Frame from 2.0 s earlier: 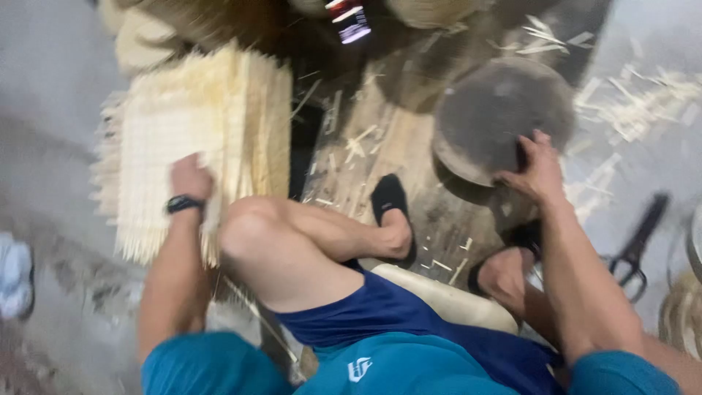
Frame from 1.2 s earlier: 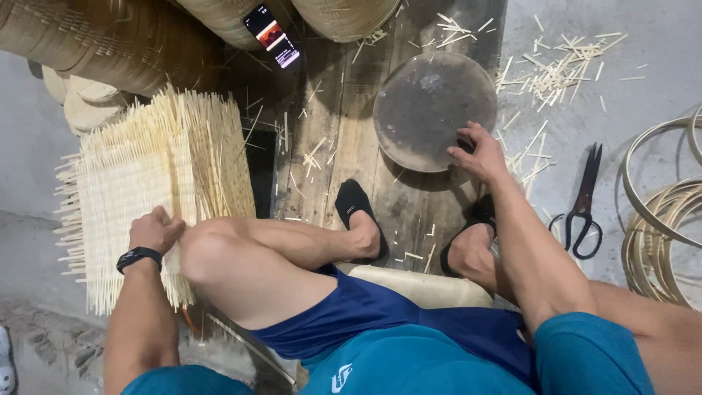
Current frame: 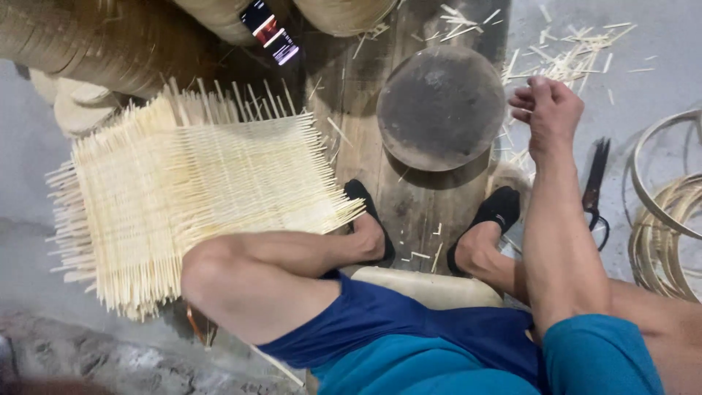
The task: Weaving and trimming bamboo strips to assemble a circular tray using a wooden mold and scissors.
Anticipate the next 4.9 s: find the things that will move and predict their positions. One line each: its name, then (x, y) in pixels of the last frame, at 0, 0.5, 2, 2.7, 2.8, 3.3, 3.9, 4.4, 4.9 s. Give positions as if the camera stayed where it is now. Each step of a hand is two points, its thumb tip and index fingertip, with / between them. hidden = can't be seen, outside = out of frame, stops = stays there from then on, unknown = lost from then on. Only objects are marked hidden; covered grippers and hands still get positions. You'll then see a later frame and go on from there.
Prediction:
woven bamboo mat: (332, 131) (451, 117) (445, 111) (442, 115) (440, 107) (452, 104) (443, 106) stops
left hand: (164, 178)/(165, 151) (424, 182)/(444, 161) (383, 125)/(359, 109) (421, 168)/(447, 134) (424, 175)/(448, 136) (431, 174)/(452, 129) (449, 29)/(459, 25) (461, 56)/(468, 117) (461, 90)/(461, 116)
right hand: (539, 77)/(527, 83) (508, 130)/(515, 123) (509, 125)/(520, 119) (518, 120)/(538, 114) (564, 122)/(580, 118) outside (621, 135)/(614, 97) (472, 109)/(516, 108) (494, 95)/(547, 89)

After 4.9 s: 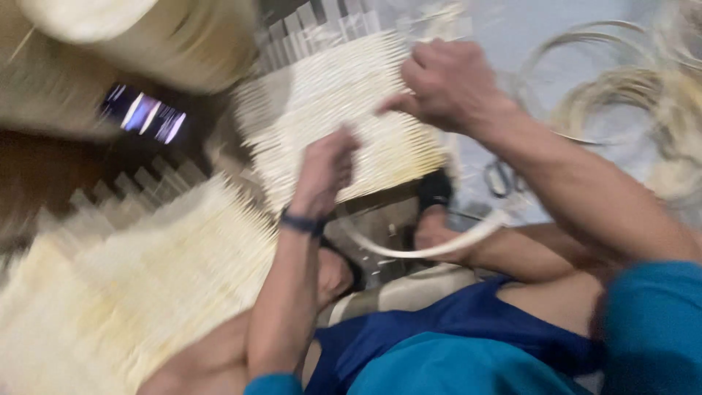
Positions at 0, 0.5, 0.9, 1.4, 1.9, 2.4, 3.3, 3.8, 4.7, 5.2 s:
bamboo hoop: (428, 181) (459, 168) (390, 115) (346, 107) (366, 139) (359, 118) (330, 126) stops
left hand: (342, 121)/(354, 145) (327, 121)/(338, 155) (269, 125)/(290, 144) (243, 139)/(268, 162) (262, 122)/(271, 148) (255, 144)/(272, 157) (279, 158)/(272, 152) (280, 158)/(273, 157) stops
right hand: (374, 116)/(418, 90) (405, 73)/(447, 89) (474, 53)/(456, 58) (462, 55)/(437, 73) (450, 49)/(448, 82) (455, 37)/(456, 73) (398, 99)/(397, 90) (396, 100)/(399, 93) (397, 105)/(399, 99) (402, 109)/(400, 101)

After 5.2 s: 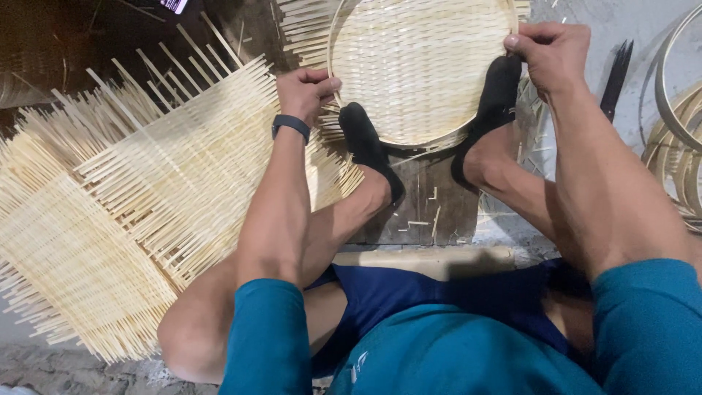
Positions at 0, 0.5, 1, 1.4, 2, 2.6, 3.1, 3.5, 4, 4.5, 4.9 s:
woven bamboo mat: (419, 64) (432, 52) (432, 44) (413, 51) (416, 52) (419, 53) (412, 73) (412, 54) (419, 29) (445, 75) (439, 71)
bamboo hoop: (422, 58) (440, 62) (427, 66) (411, 68) (413, 67) (426, 67) (419, 77) (408, 55) (395, 52) (432, 80) hidden
large black scissors: (613, 93) (613, 93) (613, 93) (613, 93) (613, 93) (613, 93) (613, 93) (613, 93) (613, 93) (613, 93) (575, 125)
left hand: (336, 80)/(329, 74) outside outside outside outside (340, 27)/(342, 58) (337, 26)/(337, 39) (327, 35)/(329, 47) (249, 72)/(269, 42) (320, 77)/(330, 78) (411, 67)/(343, 68)
right hand: (510, 43)/(512, 29) (396, 148)/(387, 107) (404, 130)/(400, 107) outside outside/(458, 5) outside outside (609, 73)/(610, 70) (536, 50)/(504, 45) (561, 35)/(536, 43) (565, 140)/(575, 139)

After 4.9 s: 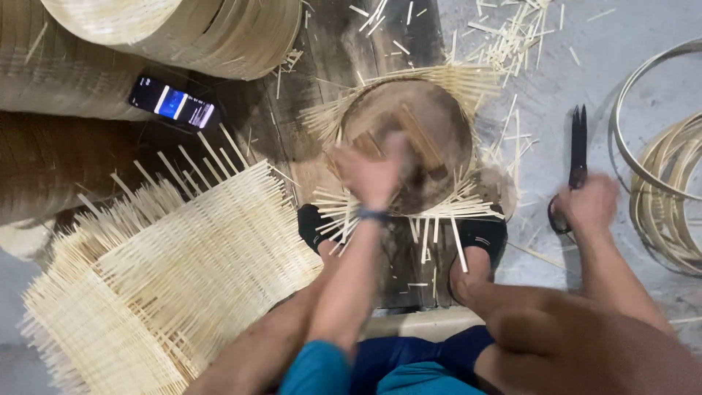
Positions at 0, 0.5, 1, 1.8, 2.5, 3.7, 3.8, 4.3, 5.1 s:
large black scissors: (577, 173) (568, 173) (518, 119) (507, 128) (495, 110) (542, 114) (545, 115) (546, 114) (503, 106)
left hand: (393, 136)/(336, 140) (422, 168)/(373, 101) (444, 133)/(397, 51) (417, 129)/(408, 93) (434, 171)/(388, 114) (448, 187)/(396, 122) (447, 187)/(397, 122) (446, 180)/(390, 126) (432, 194)/(404, 123)
right hand: (567, 189)/(578, 188) (547, 214)/(551, 205) (505, 150)/(517, 163) (496, 160)/(514, 168) (512, 124)/(537, 116) (532, 147)/(538, 148) (569, 135)/(546, 148) (542, 155)/(571, 130) (519, 131)/(537, 126)

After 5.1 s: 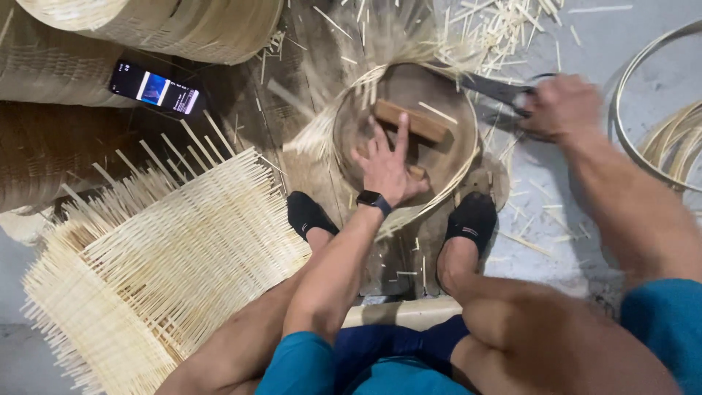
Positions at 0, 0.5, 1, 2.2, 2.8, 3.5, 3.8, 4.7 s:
round wooden mold: (406, 134) (414, 144) (417, 144) (410, 146) (399, 144) stops
woven bamboo mat: (406, 134) (414, 144) (417, 144) (410, 146) (399, 144) stops
bamboo hoop: (406, 136) (414, 144) (417, 146) (410, 146) (399, 144) stops
large black scissors: (505, 92) (502, 94) (497, 116) (462, 85) (484, 91) (478, 86) (495, 88) (458, 80)
left hand: (429, 187)/(398, 113) (412, 202)/(421, 127) (410, 201)/(429, 129) (453, 167)/(403, 111) (418, 194)/(422, 123) (398, 181)/(427, 136) (400, 182)/(426, 148) (437, 121)/(365, 121)
right hand: (523, 118)/(542, 113) (530, 117)/(552, 114) (497, 144)/(545, 126) (497, 102)/(523, 80) (515, 99)/(536, 104) (499, 113)/(521, 85) (525, 118)/(542, 112) (493, 94)/(510, 88)

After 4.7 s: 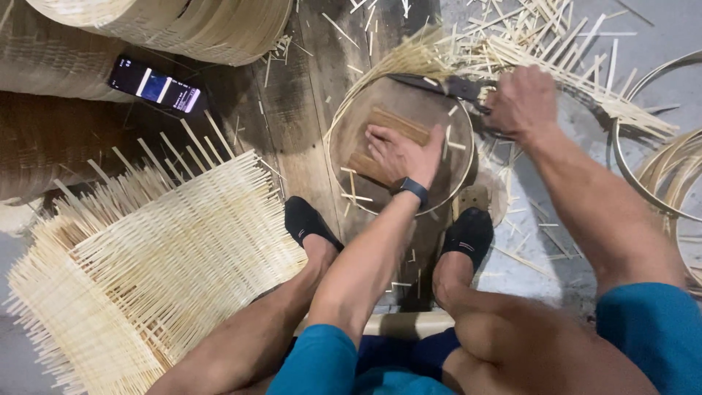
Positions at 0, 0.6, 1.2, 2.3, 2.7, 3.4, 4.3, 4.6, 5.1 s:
round wooden mold: (400, 145) (404, 148) (407, 147) (407, 144) (407, 148) (409, 150) (410, 147) (410, 147) (417, 145)
bamboo hoop: (400, 145) (404, 148) (407, 147) (407, 144) (407, 148) (409, 150) (410, 147) (410, 147) (417, 145)
large black scissors: (461, 89) (484, 98) (496, 98) (510, 129) (493, 116) (548, 110) stops
left hand: (438, 129)/(367, 126) (444, 163)/(389, 121) (436, 186)/(411, 120) (393, 160)/(345, 145) (394, 163)/(346, 149) (457, 85)/(449, 77) (365, 102)/(358, 100) (363, 101)/(355, 100) (352, 171)/(350, 170)
right hand: (495, 104)/(511, 98) (515, 112)/(530, 113) (524, 116)/(547, 114) (511, 152)/(545, 152) (512, 139)/(535, 142) (472, 132)/(478, 129) (474, 158)/(474, 158) (476, 155)/(477, 158) (480, 159)/(482, 166)

